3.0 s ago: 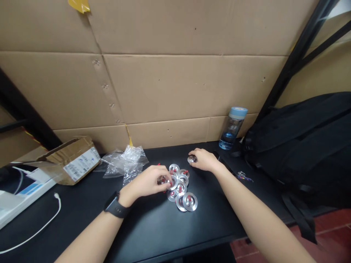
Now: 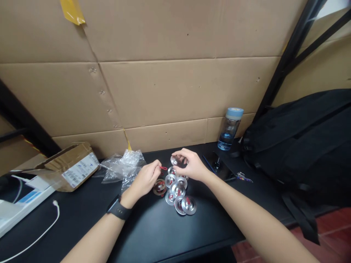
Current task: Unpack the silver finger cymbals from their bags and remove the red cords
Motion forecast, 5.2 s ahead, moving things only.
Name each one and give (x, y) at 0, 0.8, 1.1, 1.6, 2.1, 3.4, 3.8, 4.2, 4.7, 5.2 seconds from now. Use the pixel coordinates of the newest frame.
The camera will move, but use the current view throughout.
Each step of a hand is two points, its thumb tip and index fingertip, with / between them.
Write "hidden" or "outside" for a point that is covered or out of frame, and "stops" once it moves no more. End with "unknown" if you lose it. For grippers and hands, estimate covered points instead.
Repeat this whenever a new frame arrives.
silver finger cymbal: (178, 160) (185, 170) hidden hidden hidden hidden hidden hidden hidden hidden
silver finger cymbal: hidden hidden (181, 175) (180, 169) (169, 170) (173, 171) (174, 167) (187, 161) stops
left hand: (160, 166)/(159, 173) (155, 172)/(154, 177) (157, 173)/(156, 178) (163, 176)/(163, 179) (168, 171)/(168, 170) (166, 169)/(162, 177) (163, 168)/(160, 175) (155, 168)/(153, 173) (158, 172)/(158, 174) (166, 182)/(170, 173)
right hand: (176, 168)/(173, 158) (182, 181)/(178, 175) (183, 173)/(179, 176) (181, 166)/(178, 170) (169, 169)/(172, 167) (170, 178)/(165, 167) (173, 173)/(169, 163) (187, 165)/(184, 160) (188, 166)/(186, 161) (187, 163)/(186, 162)

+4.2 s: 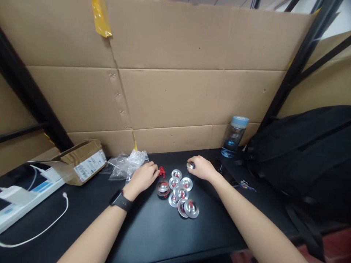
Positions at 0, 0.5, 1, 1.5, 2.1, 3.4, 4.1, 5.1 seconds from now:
silver finger cymbal: (163, 188) (163, 188) (163, 188) (164, 186) (165, 185) (163, 187) (170, 175) (173, 168)
left hand: (160, 169)/(158, 175) (163, 174)/(163, 175) (170, 184)/(174, 176) (174, 184)/(179, 178) (168, 186)/(167, 185) (166, 186)/(166, 189) (169, 170)/(170, 172) (174, 173)/(173, 182)
right hand: (191, 169)/(188, 164) (192, 171)/(190, 166) (191, 167)/(189, 166) (194, 165)/(189, 162) (194, 173)/(188, 167) (195, 177)/(190, 171) (173, 185)/(168, 170) (175, 170)/(175, 167)

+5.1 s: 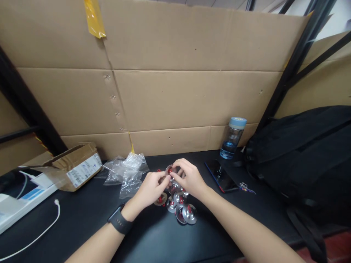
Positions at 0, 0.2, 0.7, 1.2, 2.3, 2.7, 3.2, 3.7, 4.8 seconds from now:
silver finger cymbal: (170, 172) (171, 173) (170, 175) (165, 182) (167, 191) (166, 179) (170, 179) (174, 184) (172, 189)
left hand: (171, 177)/(171, 186) (171, 178)/(168, 188) (165, 176)/(162, 186) (162, 181)/(157, 189) (171, 202)/(173, 190) (172, 178)/(171, 179) (171, 178)/(171, 176) (164, 174)/(165, 176) (151, 177)/(154, 170)
right hand: (172, 174)/(172, 171) (173, 175)/(172, 175) (177, 176)/(176, 176) (180, 174)/(179, 174) (177, 173)/(170, 175) (171, 179)/(172, 177) (169, 178)/(175, 174) (168, 197)/(168, 186) (173, 198)/(169, 192)

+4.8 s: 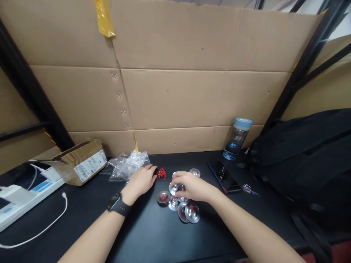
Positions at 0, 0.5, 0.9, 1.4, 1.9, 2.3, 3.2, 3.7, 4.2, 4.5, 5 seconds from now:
silver finger cymbal: (175, 188) (177, 185) (188, 165) (195, 168) hidden hidden hidden hidden hidden hidden hidden
silver finger cymbal: (178, 177) (178, 177) (178, 177) (178, 177) (177, 177) (178, 175) (184, 175) (182, 174) (184, 174) (193, 168) (192, 173)
red cord: hidden hidden hidden hidden hidden hidden (181, 167) (169, 169) hidden hidden hidden
left hand: (155, 175)/(158, 168) (153, 176)/(156, 172) (152, 174)/(153, 177) (157, 170)/(157, 172) (159, 168)/(159, 170) (154, 163)/(155, 165) (169, 176)/(172, 174) (169, 171)/(169, 169) (159, 169)/(163, 164) (162, 173)/(166, 174) (177, 188)/(183, 189)
right hand: (177, 196)/(172, 191) (176, 189)/(170, 185) (189, 164)/(185, 164) (199, 166)/(194, 165) (186, 174)/(180, 173) (180, 178)/(177, 180) (184, 170)/(177, 169) (177, 176)/(175, 171) (184, 175)/(178, 171) (193, 167)/(188, 167) (190, 176)/(189, 176)

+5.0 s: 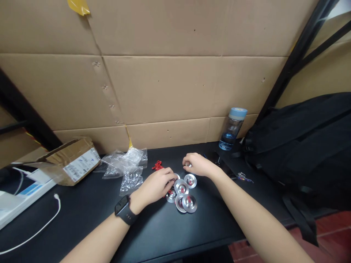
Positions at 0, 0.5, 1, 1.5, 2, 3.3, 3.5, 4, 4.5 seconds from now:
silver finger cymbal: (174, 179) (169, 178) (173, 168) (189, 163) (190, 165) hidden hidden hidden hidden
silver finger cymbal: (181, 188) (181, 188) (181, 188) (181, 188) (180, 186) (173, 169) (171, 168) (173, 168) (174, 169)
left hand: (173, 181)/(179, 181) (166, 177)/(169, 180) (167, 169)/(167, 169) (160, 169)/(162, 169) (178, 189)/(181, 187) (169, 167)/(167, 166) (168, 165)/(168, 164) (170, 169)/(167, 160) (170, 170)/(166, 160)
right hand: (186, 167)/(185, 168) (181, 169)/(179, 169) (172, 177)/(168, 165) (188, 167)/(186, 161) (193, 170)/(187, 163) (174, 176)/(172, 167) (173, 177)/(169, 162) (175, 178)/(166, 164) (174, 178)/(166, 167)

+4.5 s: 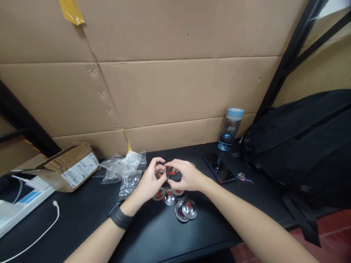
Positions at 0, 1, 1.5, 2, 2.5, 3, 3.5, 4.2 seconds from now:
silver finger cymbal: (172, 172) (188, 168) (187, 170) (187, 170) (187, 170) hidden hidden hidden
silver finger cymbal: (178, 191) (178, 191) (175, 186) (171, 170) (186, 157) (189, 167) (182, 170) hidden
silver finger cymbal: (189, 185) (189, 185) (189, 185) (189, 185) (189, 185) (189, 185) (187, 181) (169, 174)
left hand: (168, 173)/(164, 163) (174, 186)/(177, 187) (174, 185)/(174, 188) (170, 171)/(169, 170) (157, 169)/(160, 169) (158, 182)/(156, 183) (160, 171)/(157, 177) (170, 176)/(170, 177)
right hand: (171, 182)/(164, 170) (191, 174)/(184, 163) (182, 176)/(174, 167) (169, 182)/(165, 167) (185, 164)/(184, 157) (190, 173)/(187, 165) (192, 188)/(185, 183) (168, 173)/(175, 172)

